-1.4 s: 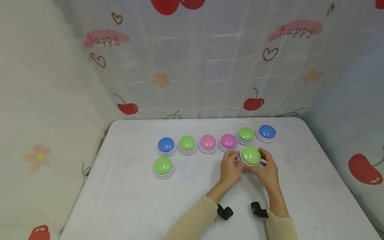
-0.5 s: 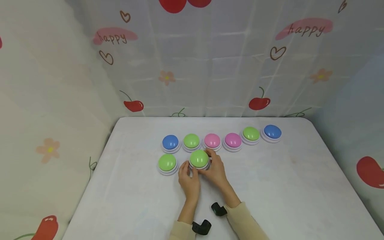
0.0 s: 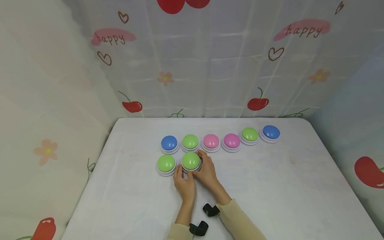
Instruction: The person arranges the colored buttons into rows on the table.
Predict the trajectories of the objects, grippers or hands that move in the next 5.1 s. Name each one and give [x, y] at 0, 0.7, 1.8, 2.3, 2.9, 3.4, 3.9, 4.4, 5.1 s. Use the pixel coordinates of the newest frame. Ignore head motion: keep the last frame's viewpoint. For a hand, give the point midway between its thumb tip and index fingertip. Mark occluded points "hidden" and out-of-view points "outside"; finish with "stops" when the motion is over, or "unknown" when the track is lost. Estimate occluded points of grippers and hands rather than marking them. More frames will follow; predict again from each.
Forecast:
green push button: [250, 135] [250, 135] [250, 135] [250, 135] [250, 135] [250, 135] [250, 135] [251, 137] [252, 150]
left hand: [186, 167] [186, 168] [186, 169] [186, 169] [227, 164] [251, 153] [252, 147] [253, 147] [245, 157]
right hand: [195, 161] [196, 161] [196, 161] [197, 161] [238, 154] [262, 140] [257, 137] [258, 139] [259, 153]

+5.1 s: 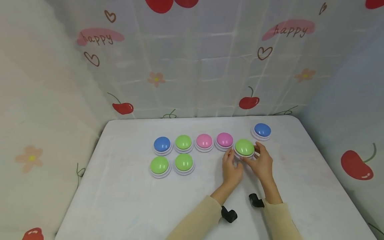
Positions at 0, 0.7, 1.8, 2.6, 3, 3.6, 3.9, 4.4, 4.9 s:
green push button: [244, 148] [214, 158] [207, 160] stops
left hand: [238, 156] [210, 167] [205, 169] [205, 169] [204, 169] [204, 169] [204, 169] [223, 172] [253, 158]
right hand: [251, 151] [221, 159] [213, 161] [213, 161] [213, 161] [213, 161] [213, 161] [232, 155] [271, 133]

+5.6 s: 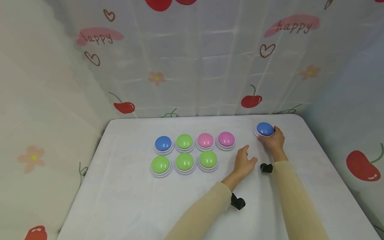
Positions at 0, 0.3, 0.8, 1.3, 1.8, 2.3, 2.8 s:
blue push button: [265, 129] [265, 131] [259, 141] [246, 154] [234, 158] [231, 159] [230, 159]
left hand: [253, 151] [253, 151] [252, 149] [243, 162] [233, 169] stops
right hand: [269, 132] [269, 134] [263, 144] [251, 156] [239, 160] [236, 160] [235, 161]

